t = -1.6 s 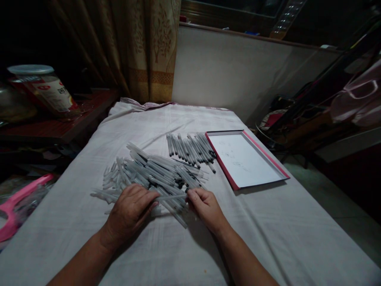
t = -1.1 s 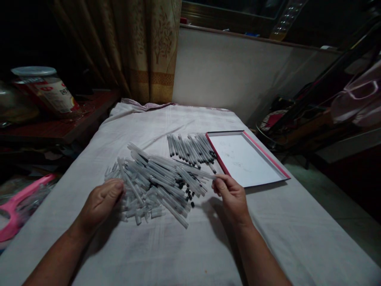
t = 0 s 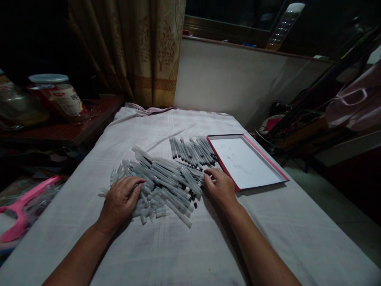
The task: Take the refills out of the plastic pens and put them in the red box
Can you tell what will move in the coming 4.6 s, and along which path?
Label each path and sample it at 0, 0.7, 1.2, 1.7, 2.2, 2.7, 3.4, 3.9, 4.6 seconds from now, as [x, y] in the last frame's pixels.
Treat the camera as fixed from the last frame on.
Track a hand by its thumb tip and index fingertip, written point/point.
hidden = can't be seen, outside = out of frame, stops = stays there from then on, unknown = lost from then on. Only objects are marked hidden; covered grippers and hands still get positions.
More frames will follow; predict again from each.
translucent plastic pen: hidden [201, 169] [173, 190] [172, 193] [172, 193] [173, 194] [172, 194] [170, 192] [148, 176]
thin pen refill: hidden hidden hidden hidden hidden hidden [188, 190] [194, 187] [200, 178]
left hand: [141, 186]/[144, 182] [144, 187]/[147, 179] [153, 196]/[154, 193] [152, 197]/[152, 199] [153, 198]/[153, 199] [155, 199]/[153, 201] [152, 198]/[150, 205] [153, 197]/[153, 200] [135, 185]/[133, 181]
right hand: [206, 174]/[203, 173] [205, 172]/[203, 174] [194, 186]/[196, 193] [195, 192]/[194, 191] [195, 192]/[194, 188] [195, 192]/[195, 190] [202, 189]/[202, 189] [208, 188]/[205, 190] [211, 181]/[211, 185]

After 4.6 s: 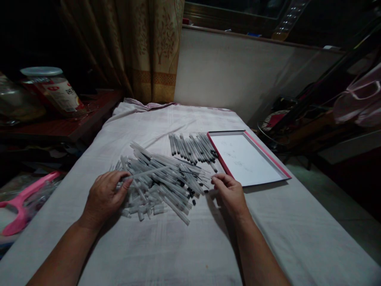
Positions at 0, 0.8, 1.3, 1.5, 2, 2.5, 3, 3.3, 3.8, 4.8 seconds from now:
translucent plastic pen: [146, 172] [173, 193] [175, 195] [171, 197] [170, 199] [185, 187] [195, 175] hidden hidden hidden
translucent plastic pen: hidden hidden hidden hidden hidden hidden hidden hidden [190, 150] [172, 194]
left hand: [131, 182]/[130, 178] [153, 196]/[155, 193] [157, 200]/[158, 197] [150, 196]/[149, 203] [153, 198]/[156, 196] [125, 177]/[117, 196] [143, 191]/[145, 187] [141, 194]/[143, 187] [133, 182]/[134, 179] [156, 201]/[156, 200]
right hand: [210, 178]/[210, 182] [194, 187]/[196, 203] [193, 186]/[197, 201] [191, 190]/[194, 204] [185, 200]/[183, 211] [194, 196]/[189, 195] [206, 179]/[203, 181] [204, 172]/[203, 173] [192, 153]/[192, 154] [192, 191]/[189, 187]

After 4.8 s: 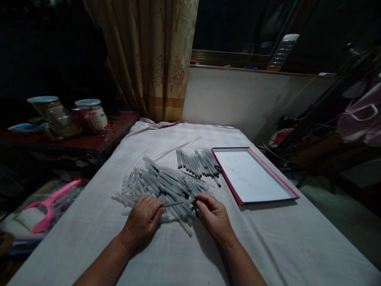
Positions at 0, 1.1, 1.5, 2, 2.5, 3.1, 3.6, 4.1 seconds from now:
translucent plastic pen: [178, 203] [178, 206] [177, 206] [170, 200] [176, 204] [155, 190] [180, 203] [180, 212]
thin pen refill: hidden hidden hidden [190, 196] [185, 202] [200, 188] hidden hidden
left hand: [163, 209]/[163, 209] [163, 210]/[163, 211] [162, 209]/[162, 211] [155, 204]/[153, 215] [160, 208]/[160, 210] [148, 196]/[147, 193] [161, 207]/[162, 205] [166, 217]/[163, 221]
right hand: [196, 202]/[194, 198] [195, 204]/[195, 205] [194, 203]/[195, 206] [203, 200]/[200, 199] [196, 203]/[193, 203] [214, 189]/[213, 192] [201, 198]/[200, 209] [192, 203]/[197, 219]

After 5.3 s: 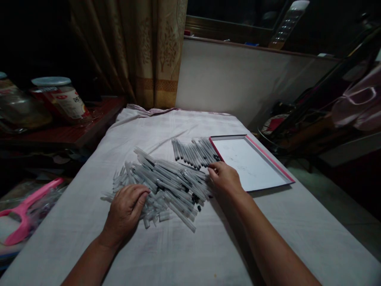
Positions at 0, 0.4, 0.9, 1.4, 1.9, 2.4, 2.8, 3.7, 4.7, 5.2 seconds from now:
translucent plastic pen: hidden [214, 167] [216, 163] [175, 198] [175, 199] [174, 199] [174, 200] [174, 200] [172, 196] [175, 198]
left hand: [144, 195]/[148, 192] [145, 195]/[148, 192] [147, 197]/[150, 190] [158, 206]/[159, 203] [160, 208]/[158, 206] [156, 207]/[156, 207] [157, 207]/[157, 207] [157, 208]/[158, 208] [154, 205]/[155, 203] [156, 208]/[158, 205]
right hand: [211, 169]/[208, 168] [218, 173]/[218, 173] [224, 170]/[222, 169] [193, 189]/[191, 190] [195, 191]/[192, 192] [196, 194]/[192, 191] [193, 196]/[193, 191] [194, 196]/[192, 195] [195, 194]/[190, 193] [198, 192]/[195, 196]

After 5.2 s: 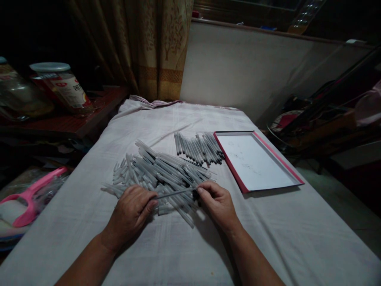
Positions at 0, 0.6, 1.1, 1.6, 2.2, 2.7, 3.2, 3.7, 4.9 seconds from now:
translucent plastic pen: [174, 193] [159, 185] [178, 191] [180, 199] [185, 193] [194, 181] hidden hidden hidden
translucent plastic pen: hidden hidden hidden hidden hidden hidden [206, 157] [190, 175] [174, 194]
thin pen refill: [183, 191] [195, 179] hidden hidden hidden hidden hidden hidden hidden
left hand: [155, 202]/[156, 199] [147, 195]/[147, 188] [154, 202]/[162, 194] [161, 209]/[169, 199] [140, 196]/[136, 214] [148, 192]/[152, 186] [144, 189]/[148, 185] [147, 191]/[148, 178] [151, 200]/[153, 201]
right hand: [199, 188]/[195, 192] [211, 184]/[207, 187] [204, 188]/[206, 202] [192, 192]/[193, 215] [205, 191]/[203, 199] [205, 183]/[202, 183] [207, 163]/[208, 164] [206, 182]/[203, 180] [199, 190]/[197, 183]

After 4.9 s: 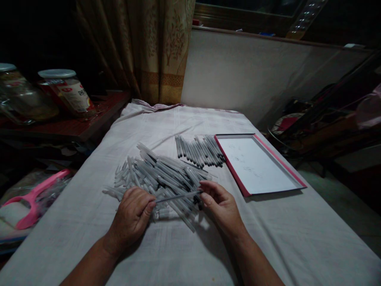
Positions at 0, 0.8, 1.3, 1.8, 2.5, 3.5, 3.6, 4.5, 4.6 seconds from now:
thin pen refill: hidden hidden hidden [185, 197] [202, 181] hidden hidden hidden hidden
left hand: [152, 202]/[155, 204] [153, 203]/[156, 205] [154, 202]/[156, 205] [154, 203]/[156, 204] [149, 198]/[151, 200] [155, 202]/[158, 196] [152, 200]/[156, 195] [157, 205]/[161, 200] [158, 205]/[161, 200]
right hand: [200, 194]/[198, 187] [199, 195]/[198, 200] [198, 198]/[198, 193] [199, 193]/[198, 195] [215, 183]/[215, 186] [199, 192]/[196, 208] [204, 188]/[201, 204] [200, 192]/[201, 212] [199, 191]/[201, 212]

